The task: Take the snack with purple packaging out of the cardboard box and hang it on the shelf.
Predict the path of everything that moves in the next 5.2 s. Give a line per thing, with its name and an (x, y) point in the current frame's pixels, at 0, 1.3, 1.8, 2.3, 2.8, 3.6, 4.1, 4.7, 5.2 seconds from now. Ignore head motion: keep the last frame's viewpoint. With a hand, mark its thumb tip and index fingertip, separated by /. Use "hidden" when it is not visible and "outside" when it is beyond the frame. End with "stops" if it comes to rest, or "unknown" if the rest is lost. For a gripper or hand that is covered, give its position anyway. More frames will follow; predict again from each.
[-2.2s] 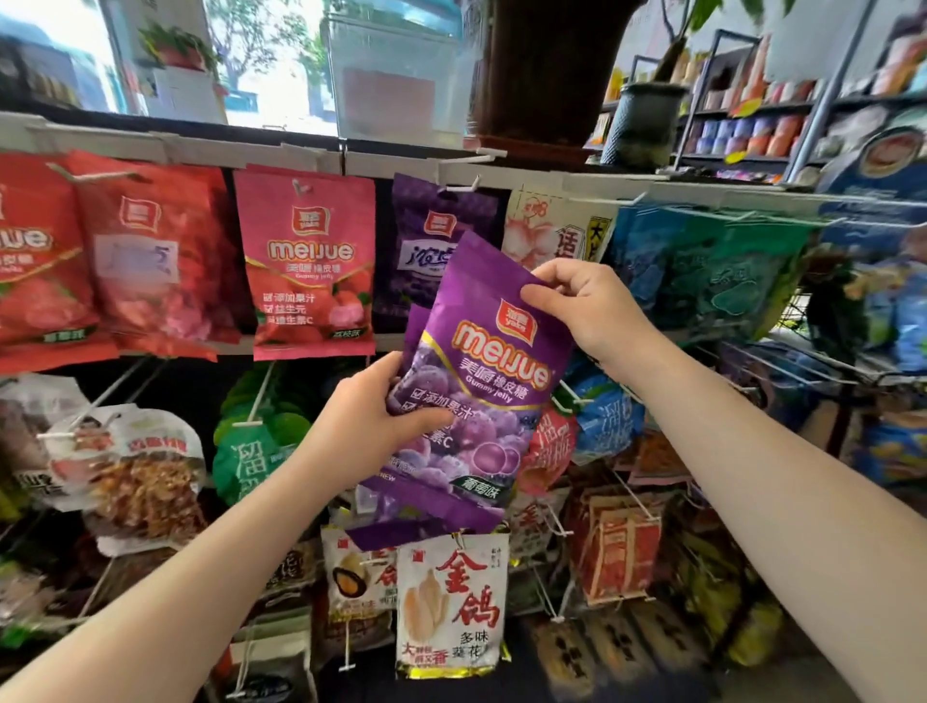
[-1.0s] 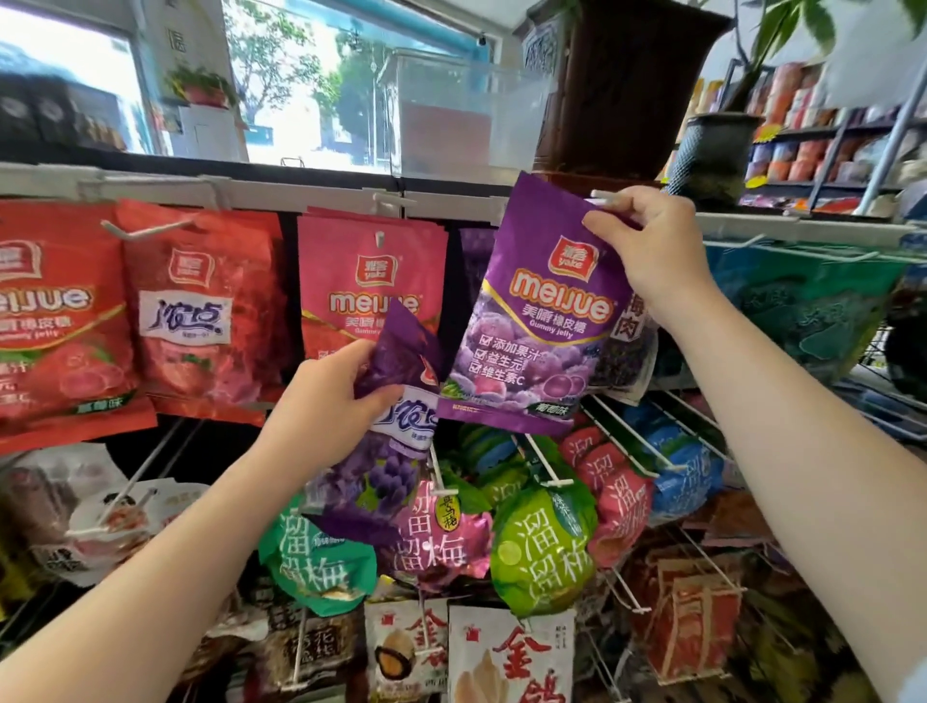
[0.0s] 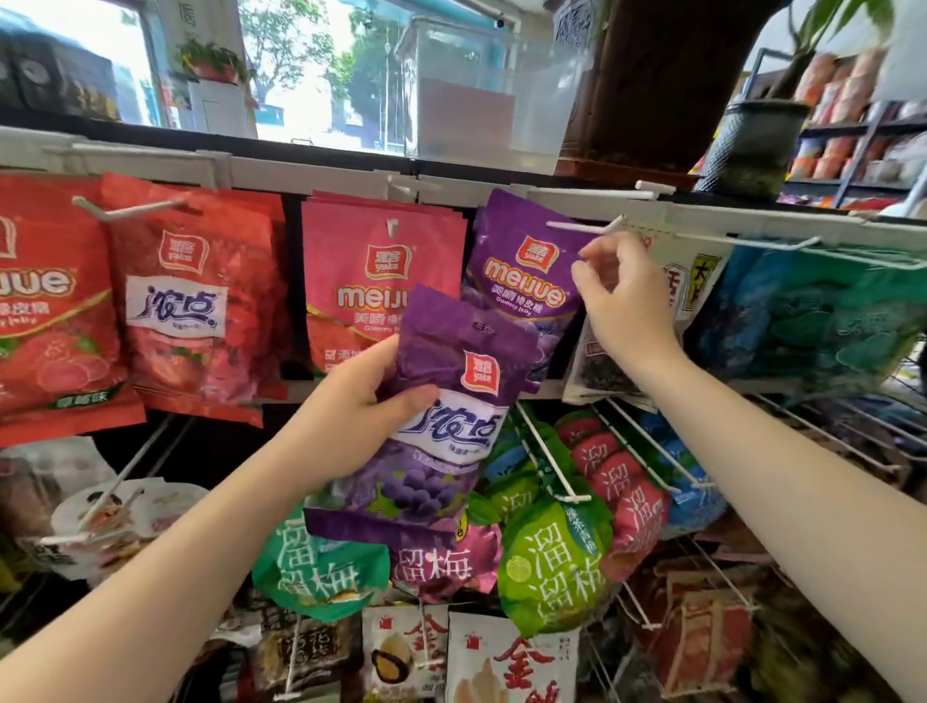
purple Meijue gummy bag: (524, 278) (491, 283) hidden hidden hidden hidden hidden hidden hidden
purple grape candy bag with white label: (435, 420) (574, 312) (548, 311) (540, 307) (524, 312) stops
left hand: (438, 386)/(458, 358) (515, 401)/(507, 393) (485, 391)/(487, 387) (485, 376)/(458, 377) outside outside outside outside outside
right hand: (575, 258)/(577, 253) (616, 199)/(617, 209) (579, 211)/(586, 219) (605, 228)/(613, 216) outside outside outside outside outside

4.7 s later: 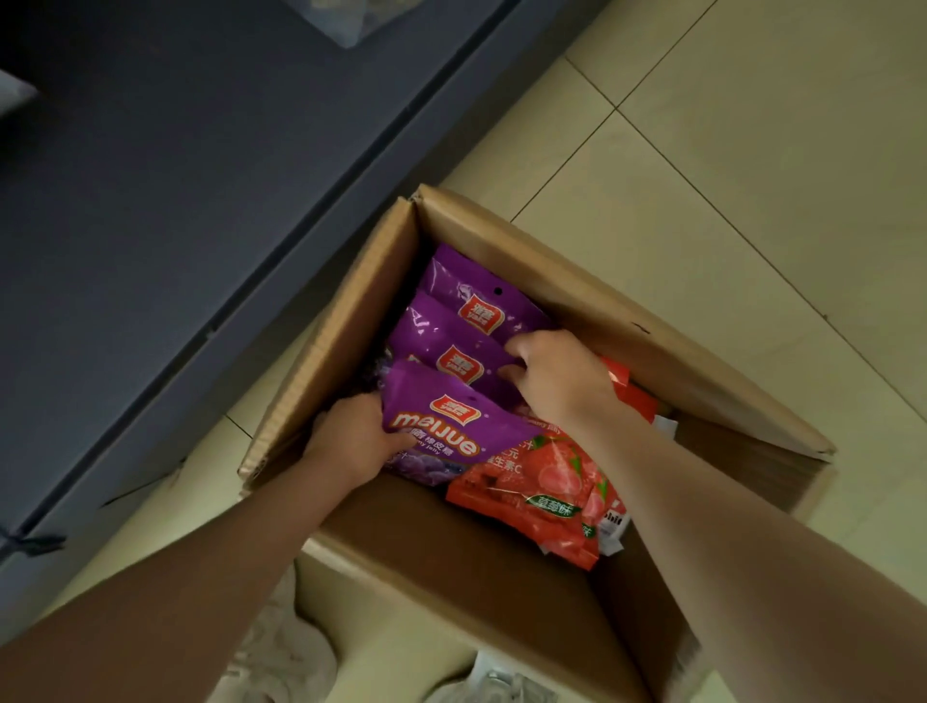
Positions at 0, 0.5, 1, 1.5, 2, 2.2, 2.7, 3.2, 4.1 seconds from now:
purple Meijue gummy bag: (442, 428) (453, 400) hidden hidden hidden hidden hidden hidden hidden
purple Meijue gummy bag: (452, 352) (628, 413) hidden hidden hidden hidden hidden hidden hidden
left hand: (414, 434)/(400, 405) (424, 410)/(400, 364) unknown
right hand: (498, 364)/(499, 360) (687, 439)/(678, 407) unknown

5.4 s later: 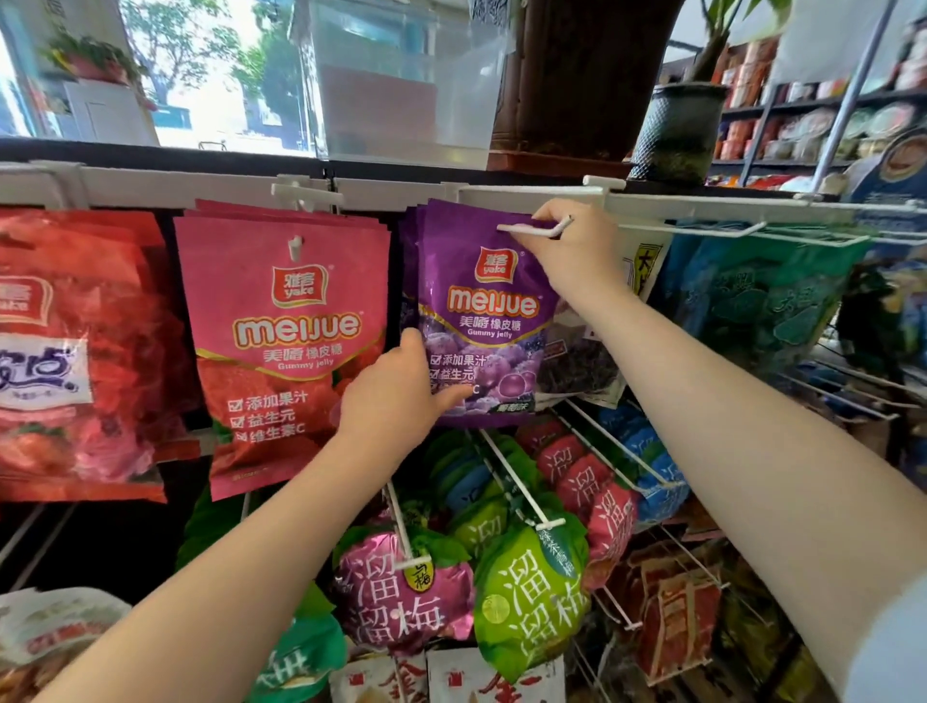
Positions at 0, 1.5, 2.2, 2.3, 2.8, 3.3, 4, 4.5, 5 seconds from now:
purple Meijue gummy bag: (485, 312) hidden hidden hidden hidden hidden (445, 270) stops
purple Meijue gummy bag: outside outside outside outside outside outside (745, 694) (571, 393) (532, 345)
purple grape candy bag with white label: hidden hidden outside outside outside outside (563, 656) (418, 442) (355, 452)
left hand: (469, 387)/(419, 352) outside outside outside outside outside (563, 617)/(551, 573) (403, 439)/(387, 388) (337, 428)/(329, 385)
right hand: (512, 219)/(520, 228) outside outside outside outside outside (725, 607)/(716, 585) (599, 255)/(586, 249) (553, 210)/(556, 229)

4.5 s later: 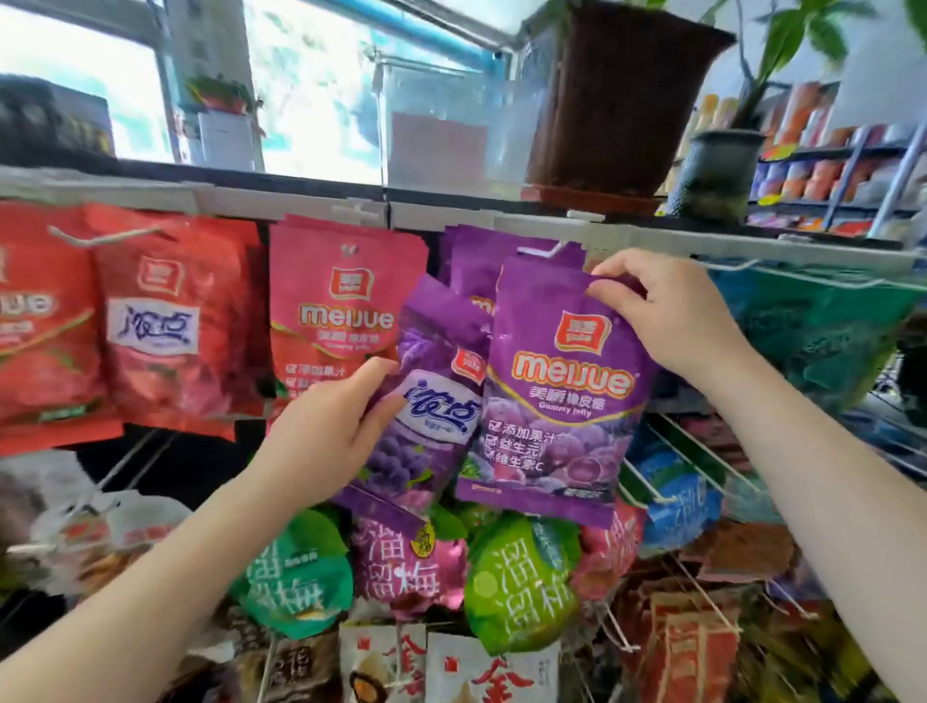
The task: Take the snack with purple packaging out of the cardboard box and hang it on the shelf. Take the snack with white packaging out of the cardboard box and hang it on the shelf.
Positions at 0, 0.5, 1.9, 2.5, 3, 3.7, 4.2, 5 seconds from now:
purple Meijue gummy bag: (558, 391) (531, 349) (456, 287) (456, 287) (456, 287) hidden hidden hidden
purple grape candy bag with white label: (420, 406) (373, 414) (523, 381) (516, 348) (514, 338) hidden hidden hidden
left hand: (406, 399)/(404, 364) (364, 392)/(364, 363) (507, 420)/(488, 376) (505, 413)/(465, 362) (483, 404)/(447, 353) outside outside outside
right hand: (586, 278)/(581, 273) (556, 239)/(554, 254) (550, 279)/(550, 280) (546, 245)/(540, 254) (580, 275)/(603, 270) outside outside outside

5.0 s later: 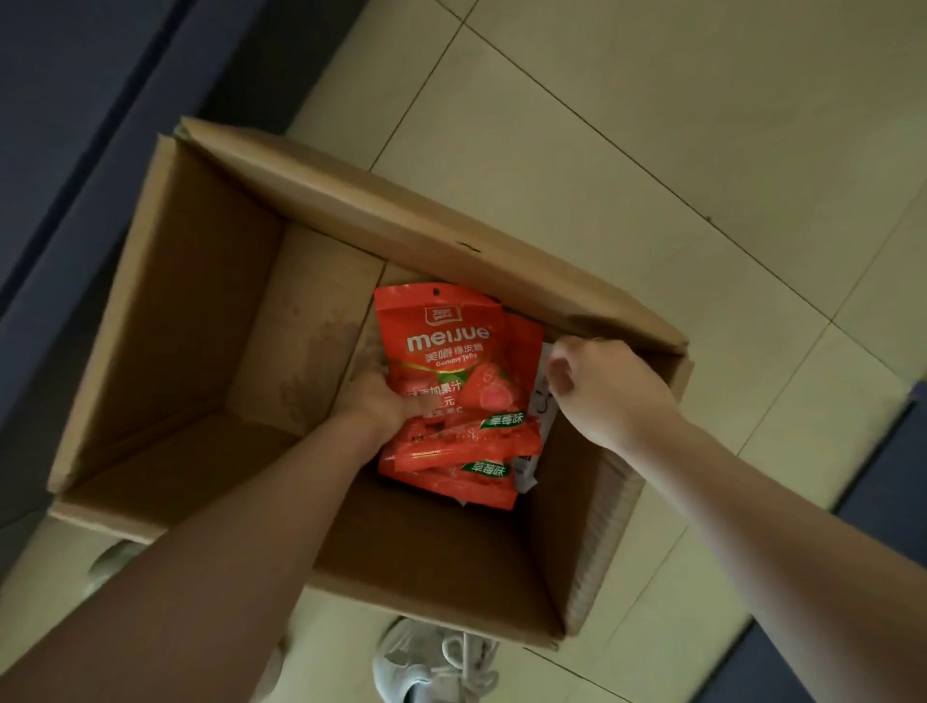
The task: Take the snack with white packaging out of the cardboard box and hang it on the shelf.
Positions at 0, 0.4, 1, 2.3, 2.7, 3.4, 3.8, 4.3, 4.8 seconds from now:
red Meijue gummy bag: (449, 374) (422, 375) (443, 412) hidden hidden hidden hidden hidden hidden
red Meijue gummy bag: (466, 475) (354, 471) (378, 378) hidden hidden hidden hidden hidden hidden
left hand: (449, 398)/(412, 371) (387, 395)/(393, 328) (336, 459)/(352, 389) unknown
right hand: (553, 352)/(551, 372) (481, 336)/(484, 285) (529, 370)/(540, 356) unknown

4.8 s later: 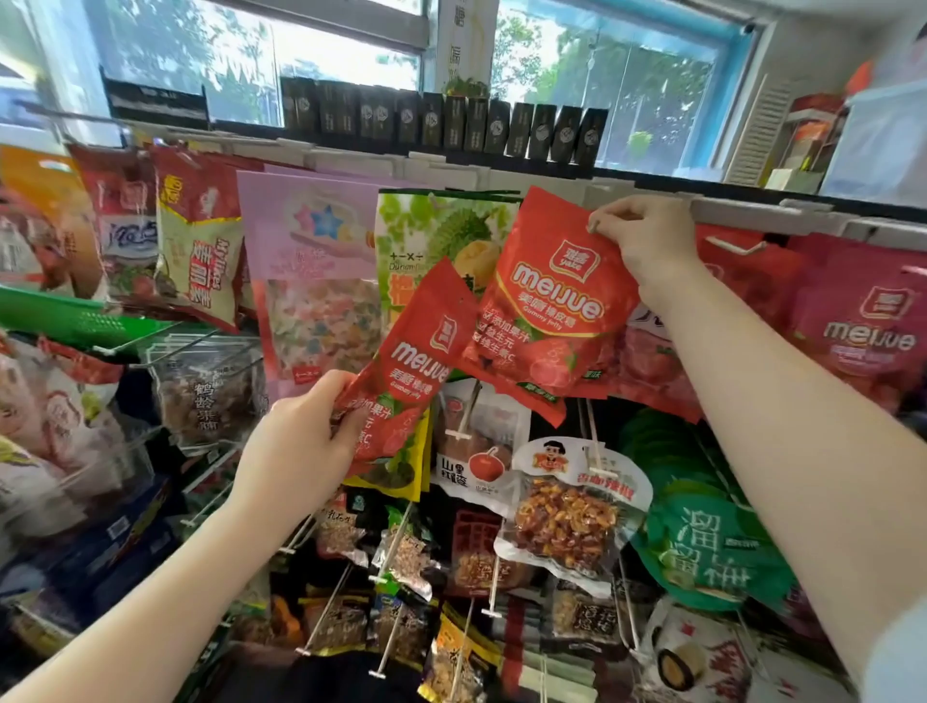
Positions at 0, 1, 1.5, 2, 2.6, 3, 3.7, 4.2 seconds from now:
red Meijue gummy bag: (408, 370) (563, 333) (565, 312) (563, 307) (596, 387) hidden hidden hidden
left hand: (367, 404)/(360, 382) (521, 386)/(503, 360) (529, 385)/(493, 356) (537, 365)/(488, 368) outside outside outside outside
right hand: (584, 220)/(586, 220) (593, 225)/(594, 232) (591, 215)/(593, 224) (617, 224)/(630, 216) outside outside outside outside

